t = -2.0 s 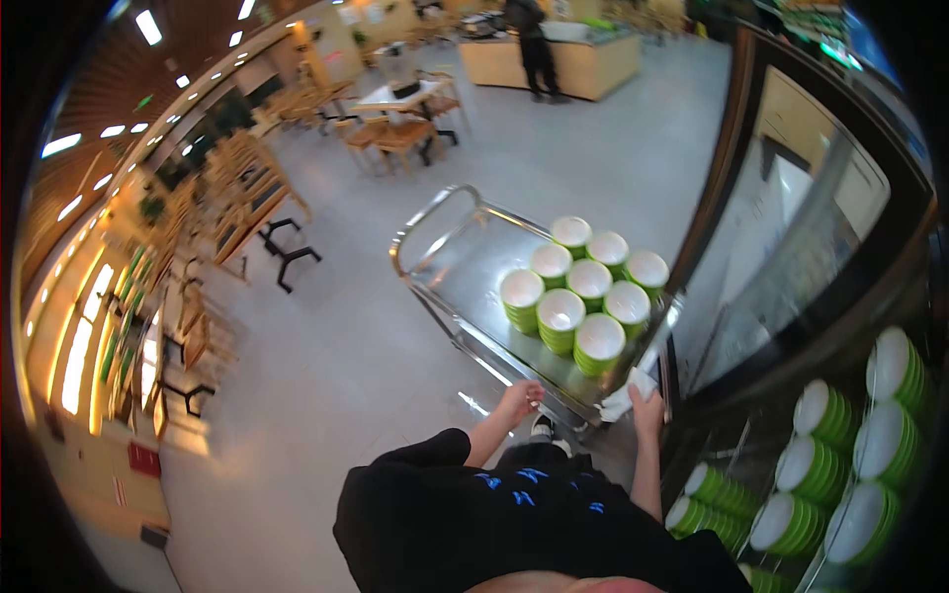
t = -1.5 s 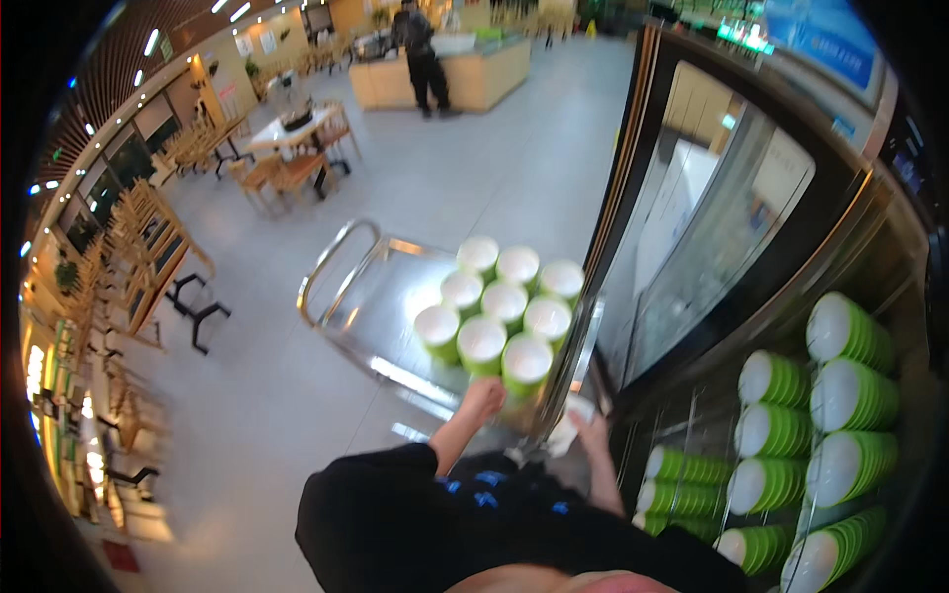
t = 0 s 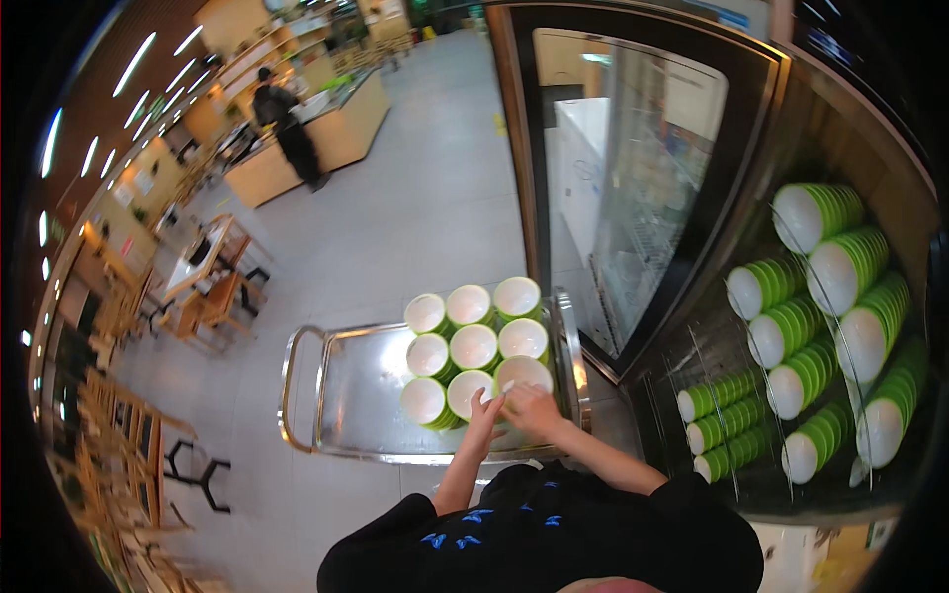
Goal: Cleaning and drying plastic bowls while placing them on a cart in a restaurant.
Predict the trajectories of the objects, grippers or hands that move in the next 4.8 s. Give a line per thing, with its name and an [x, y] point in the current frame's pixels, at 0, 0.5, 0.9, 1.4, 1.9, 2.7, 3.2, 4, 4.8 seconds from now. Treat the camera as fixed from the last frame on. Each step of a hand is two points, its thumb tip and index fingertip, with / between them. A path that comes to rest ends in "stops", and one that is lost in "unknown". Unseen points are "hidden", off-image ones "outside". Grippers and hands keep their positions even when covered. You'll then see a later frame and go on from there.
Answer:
white cloth: [515, 394] [516, 428] [518, 455] [512, 424] [575, 451] [626, 429] [693, 416] [746, 402] [763, 356]
green and white plastic bowl: [523, 380] [533, 440] [516, 409] [510, 436] [534, 439] [587, 438] [620, 451] [756, 363] [772, 320]
left hand: [498, 397]/[489, 392] [513, 410]/[523, 406] [513, 410]/[497, 390] [508, 418]/[529, 415] [521, 407]/[541, 406] [555, 416]/[560, 392] [606, 434]/[605, 392] [645, 439]/[641, 427] [631, 456]/[627, 451]
right hand: [501, 411]/[509, 403] [525, 435]/[519, 428] [499, 423]/[492, 411] [515, 456]/[501, 434] [551, 399]/[533, 399] [629, 439]/[612, 429] [641, 459]/[634, 446] [757, 368]/[754, 378] [773, 325]/[773, 342]

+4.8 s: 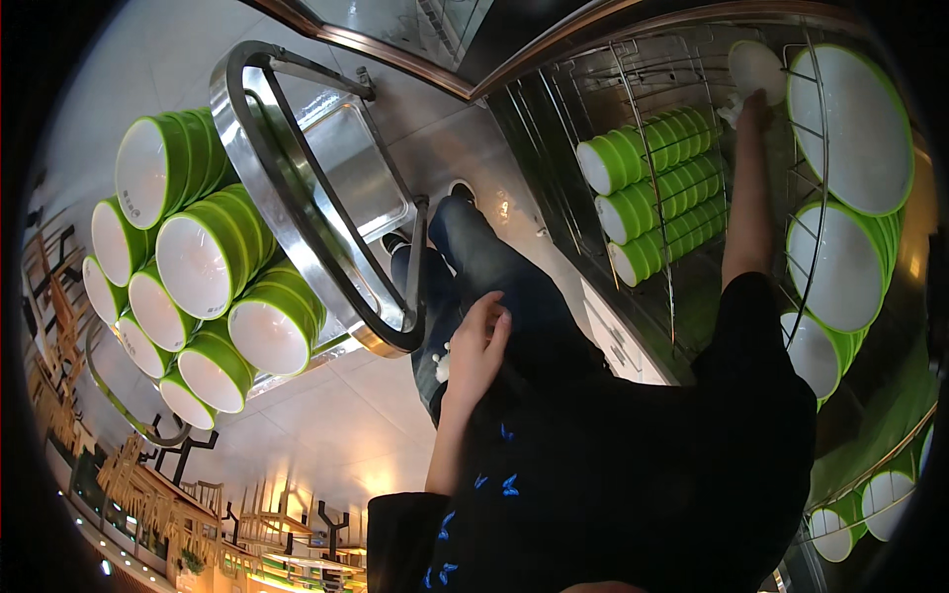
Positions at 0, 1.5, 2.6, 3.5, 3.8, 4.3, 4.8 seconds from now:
white cloth: [731, 113] [736, 113] [368, 317] [300, 259] [288, 281] [306, 368] [326, 332]
green and white plastic bowl: [270, 337] [270, 337] [270, 337] [287, 261] [272, 284] [288, 374] [285, 347]
left hand: [506, 316]/[500, 296] [482, 316]/[476, 294] [297, 315]/[307, 299] [306, 302]/[314, 280] [282, 320]/[300, 285] [256, 355]/[244, 307] [270, 352]/[247, 309]
right hand: [760, 83]/[749, 99] [757, 83]/[751, 102] [376, 317]/[358, 285] [313, 289]/[306, 271] [294, 307]/[291, 294] [338, 377]/[332, 365] [271, 330]/[271, 310]

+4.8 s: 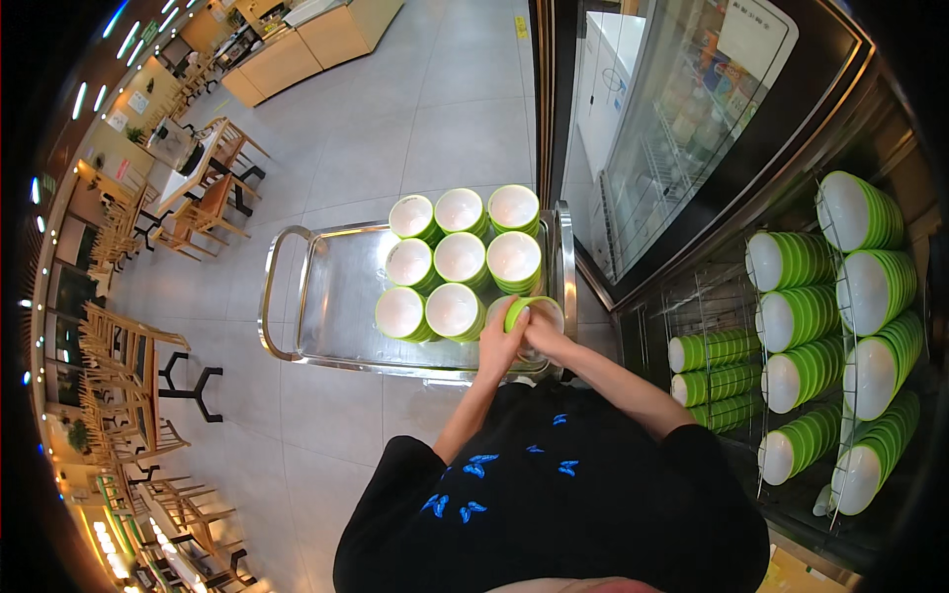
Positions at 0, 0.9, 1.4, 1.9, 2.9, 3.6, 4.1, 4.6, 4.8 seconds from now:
white cloth: [534, 341] [495, 327] [544, 282] [558, 286] [587, 377] [665, 410] [750, 344] [761, 331] [761, 330]
green and white plastic bowl: [531, 319] [514, 350] [519, 310] [507, 299] [537, 334] [697, 353] [760, 304] [766, 291] [765, 290]
left hand: [526, 313]/[514, 297] [520, 329]/[533, 313] [524, 310]/[536, 298] [500, 310]/[509, 308] [509, 321]/[516, 331] [606, 414]/[615, 382] [581, 439]/[581, 430] [604, 437]/[601, 433] [603, 436]/[601, 432]
right hand: [513, 317]/[508, 315] [515, 369]/[502, 351] [558, 289]/[535, 286] [558, 321]/[548, 300] [565, 338]/[565, 324] [691, 384]/[685, 393] [768, 321]/[767, 330] [779, 308]/[778, 324] [781, 307]/[779, 324]

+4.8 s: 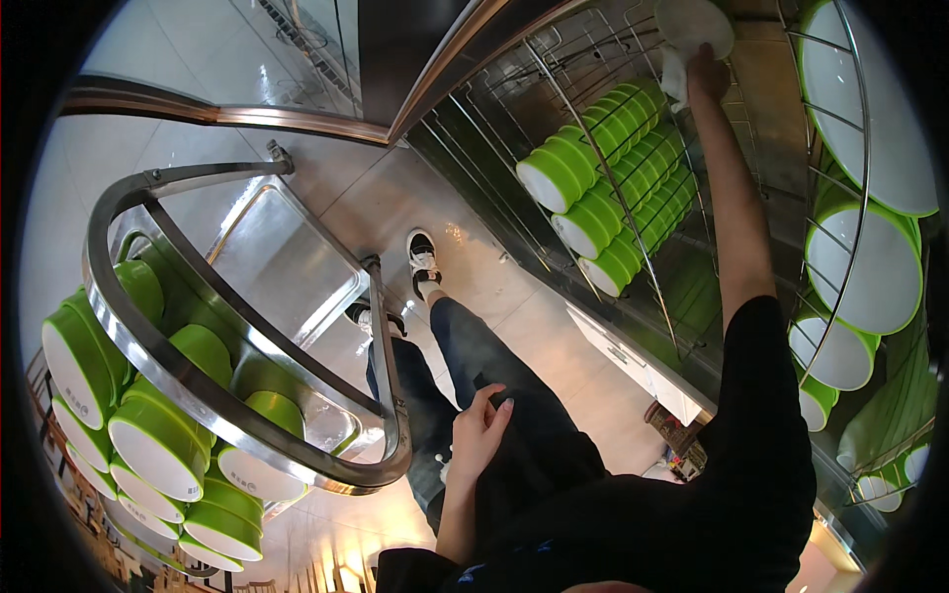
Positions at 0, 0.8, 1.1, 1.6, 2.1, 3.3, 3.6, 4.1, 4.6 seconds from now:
white cloth: [673, 77] [664, 77] [683, 93] [508, 413] [254, 431] [297, 528] [304, 520] [329, 575] outside
green and white plastic bowl: [264, 468] [264, 468] [264, 468] [264, 468] [251, 438] [293, 527] [349, 542] [282, 581] [255, 587]
left hand: [508, 404]/[500, 390] [486, 406]/[479, 396] [480, 409]/[473, 398] [448, 469]/[429, 445] [310, 513]/[314, 496] [290, 526]/[255, 479] [321, 541]/[294, 497] [297, 578]/[245, 564] outside/[224, 559]
right hand: [706, 43]/[702, 65] [689, 38]/[689, 67] [703, 58]/[700, 78] [500, 415]/[501, 372] [275, 434]/[235, 417] [326, 547]/[309, 533] [354, 542]/[345, 531] [303, 580]/[274, 558] outside

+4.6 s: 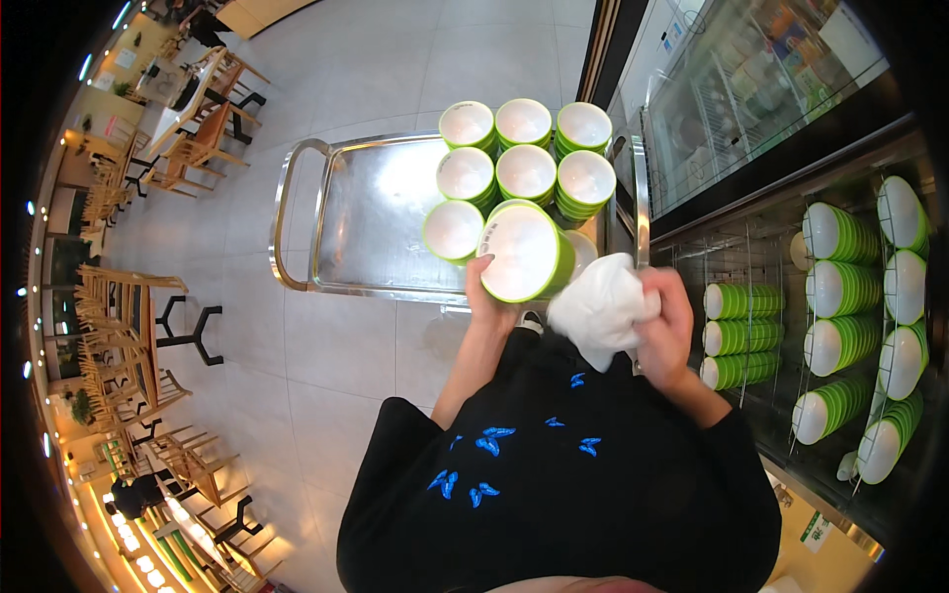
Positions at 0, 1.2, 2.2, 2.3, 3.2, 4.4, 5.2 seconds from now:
white cloth: [601, 308] [602, 327] [689, 381] [670, 380] [779, 308] [786, 294] [792, 295]
green and white plastic bowl: [525, 254] [593, 272] [687, 324] [708, 333] [793, 274] [801, 265] [807, 265]
left hand: [487, 257]/[511, 234] [559, 268]/[569, 274] [649, 297]/[640, 296] [665, 302]/[655, 301] [670, 387]/[654, 386] [691, 373]/[678, 372] [684, 371]/[675, 370]
right hand: [634, 314]/[625, 284] [632, 267]/[607, 253] [667, 382]/[680, 344] [671, 383]/[681, 358] [795, 289]/[793, 304] [805, 278]/[804, 285] [810, 277]/[808, 288]

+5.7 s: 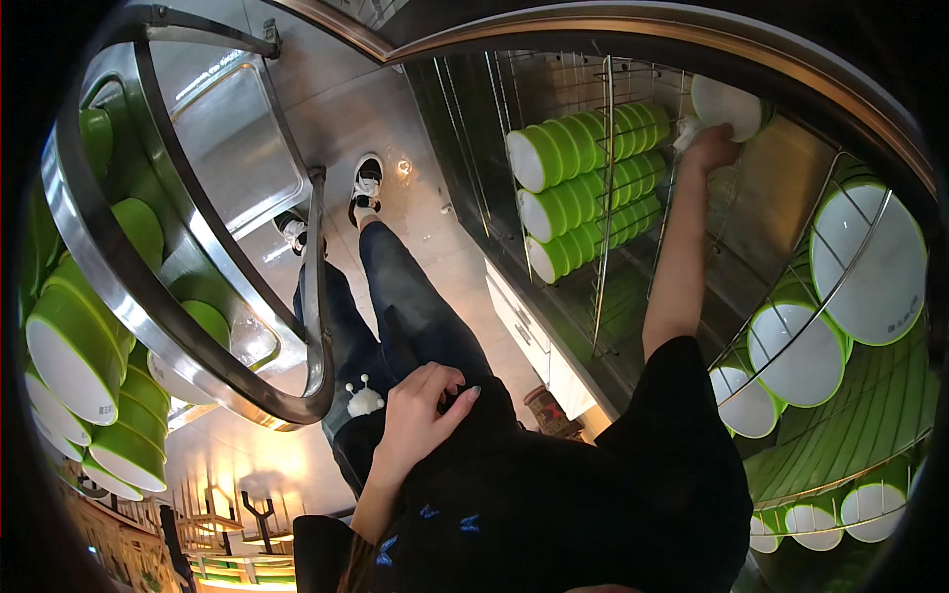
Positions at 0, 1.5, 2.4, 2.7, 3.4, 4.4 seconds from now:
white cloth: [687, 135] [583, 199] [230, 244] [244, 226] outside outside
green and white plastic bowl: [728, 104] [760, 150] stops
green and white plastic bowl: [188, 360] [188, 360] [192, 315] [196, 283] outside hidden
left hand: [473, 392]/[458, 386] outside outside outside unknown
right hand: [730, 125]/[720, 128] [588, 172]/[623, 154] [184, 267]/[185, 224] [201, 238]/[203, 211] unknown

